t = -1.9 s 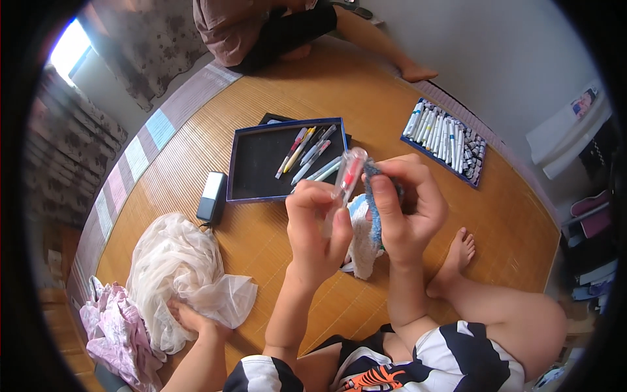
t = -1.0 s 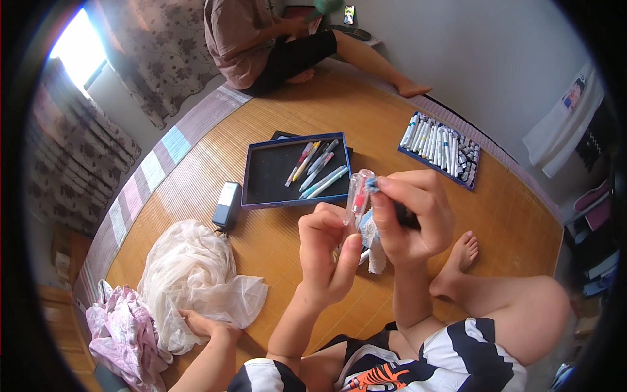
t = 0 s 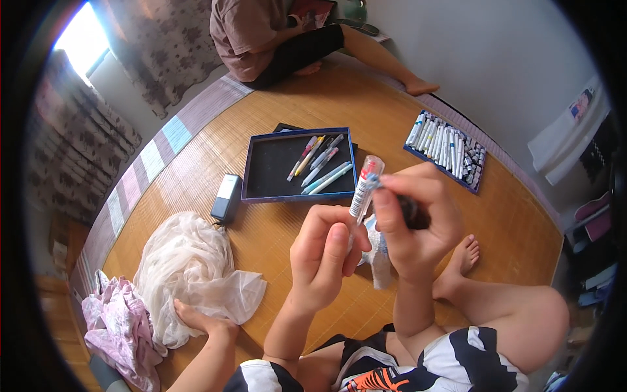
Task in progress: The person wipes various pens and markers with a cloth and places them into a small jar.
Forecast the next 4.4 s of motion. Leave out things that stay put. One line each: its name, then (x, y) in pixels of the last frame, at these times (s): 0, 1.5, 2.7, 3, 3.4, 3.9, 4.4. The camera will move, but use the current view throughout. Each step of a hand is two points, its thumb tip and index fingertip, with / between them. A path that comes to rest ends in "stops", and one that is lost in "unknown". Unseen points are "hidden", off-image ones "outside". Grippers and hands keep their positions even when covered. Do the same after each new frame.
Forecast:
clear pen with red top: (359, 204) (366, 209) (382, 222) (419, 227) (377, 231) (373, 231) (369, 232)
blue and white fluffy cloth: (378, 247) (389, 236) (386, 247) (401, 237) (366, 247) (360, 245) (356, 246)
left hand: (339, 228)/(352, 220) (342, 221)/(369, 228) (374, 243)/(368, 231) (220, 318)/(238, 311) (181, 302)/(185, 300) (180, 303)/(177, 306) (179, 303)/(175, 307)
right hand: (372, 193)/(381, 182) (380, 199)/(393, 188) (397, 191)/(404, 165) (456, 169)/(452, 143) (398, 176)/(398, 152) (393, 173)/(388, 154) (389, 177)/(385, 155)

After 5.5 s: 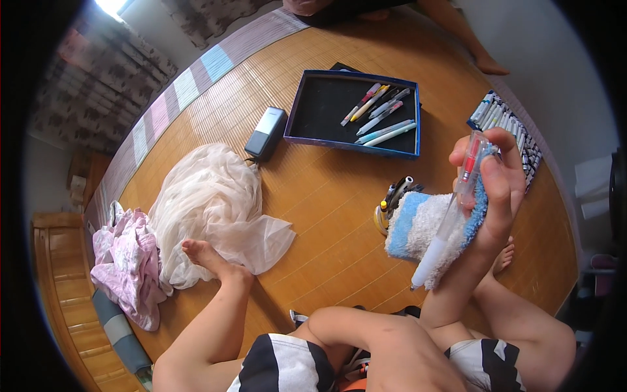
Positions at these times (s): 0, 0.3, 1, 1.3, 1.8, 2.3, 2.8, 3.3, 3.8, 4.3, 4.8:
clear pen with red top: (450, 216) (454, 213) (453, 208) (453, 206) (437, 187) (418, 202) (420, 212) (422, 210) (421, 207) (431, 211) (400, 190)
blue and white fluffy cloth: (429, 228) (438, 224) (437, 221) (446, 230) (429, 235) (447, 220) (452, 219) (462, 210) (452, 232) (453, 230) (408, 230)
left hand: (201, 238)/(197, 240) (203, 237)/(201, 239) (304, 332)/(312, 272) (374, 165)/(389, 150) (429, 193)/(410, 158) (410, 167)/(438, 148) (455, 204)/(465, 192) (435, 181)/(439, 182) (407, 176)/(427, 167) (433, 180)/(449, 175) (390, 144)/(419, 139)
right hand: (492, 156)/(482, 134) (495, 161)/(486, 134) (488, 156)/(482, 130) (484, 158)/(481, 135) (443, 180)/(460, 158) (465, 158)/(472, 148) (472, 141)/(471, 138) (472, 158)/(475, 149) (440, 188)/(454, 174) (460, 178)/(474, 169) (410, 196)/(417, 182)

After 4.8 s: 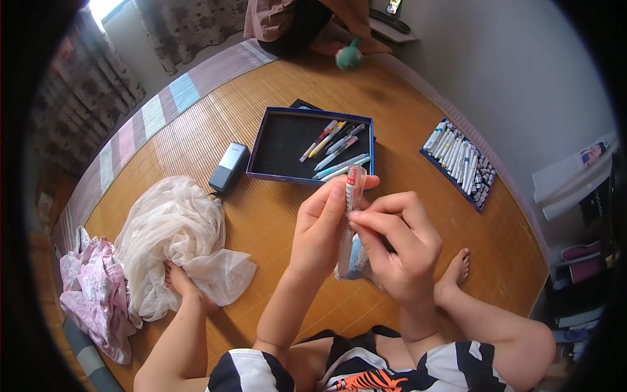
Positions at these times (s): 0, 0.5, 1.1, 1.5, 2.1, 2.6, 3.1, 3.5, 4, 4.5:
clear pen with red top: (349, 220) (347, 221) (355, 226) (356, 226) (352, 224) (347, 230) (324, 231) (338, 228) stops
blue and white fluffy cloth: (359, 257) (362, 257) (369, 250) (371, 243) (363, 257) (363, 243) (346, 216) hidden hidden hidden
left hand: (337, 179)/(365, 172) (326, 183)/(355, 181) (348, 190)/(359, 186) (348, 192)/(356, 188) (345, 193)/(350, 181) (341, 191)/(358, 185) (325, 187)/(346, 184) (325, 182)/(351, 182) (321, 181)/(347, 178) (315, 177)/(343, 172)
right hand: (358, 226)/(364, 212) (356, 237)/(359, 226) (361, 223)/(363, 207) (363, 223)/(368, 211) (357, 245)/(359, 233) (362, 218)/(368, 208) (347, 246)/(347, 237) (350, 247)/(351, 237) (345, 260)/(344, 250) (342, 256)/(341, 247)

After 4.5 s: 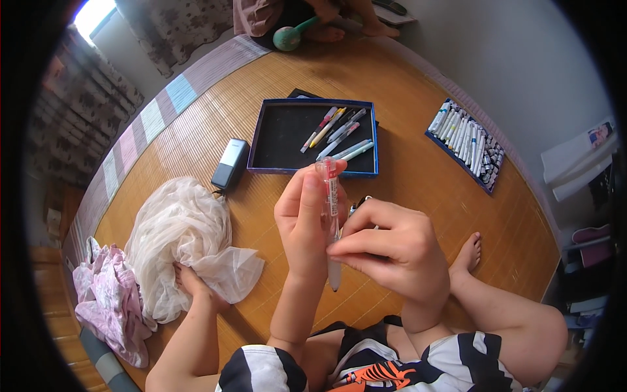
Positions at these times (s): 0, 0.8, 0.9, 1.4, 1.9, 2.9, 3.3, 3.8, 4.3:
clear pen with red top: (332, 223) (336, 230) (336, 229) (363, 243) (363, 246) (368, 245) (375, 230) (382, 230) (316, 254)
blue and white fluffy cloth: hidden (370, 265) (372, 263) (380, 252) (382, 258) (402, 263) (392, 265) (401, 253) (350, 238)
left hand: (303, 175)/(335, 165) (313, 182)/(342, 173) (311, 182)/(341, 174) (352, 203)/(376, 194) (349, 215)/(377, 198) (348, 229)/(372, 198) (367, 204)/(387, 182) (361, 191)/(386, 173) (281, 222)/(307, 206)
right hand: (340, 257)/(337, 249) (349, 233)/(351, 223) (346, 248)/(346, 239) (370, 219)/(379, 206) (365, 232)/(377, 216) (372, 240)/(402, 217) (378, 246)/(398, 230) (393, 204)/(403, 184) (324, 225)/(316, 211)

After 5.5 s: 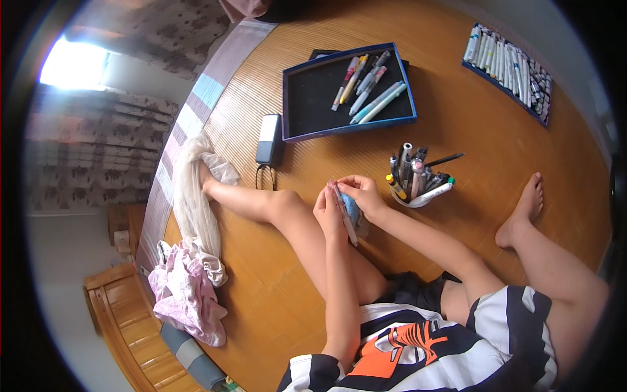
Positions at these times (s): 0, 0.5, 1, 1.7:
clear pen with red top: (344, 213) (357, 207) stops
blue and white fluffy cloth: (352, 210) (362, 206) stops
left hand: (325, 187)/(332, 181) (344, 178)/(353, 179) (347, 179)/(355, 180) (340, 179)/(349, 177)
right hand: (338, 185)/(336, 183) (356, 181)/(355, 179) (356, 178)/(355, 170) (352, 183)/(353, 178)

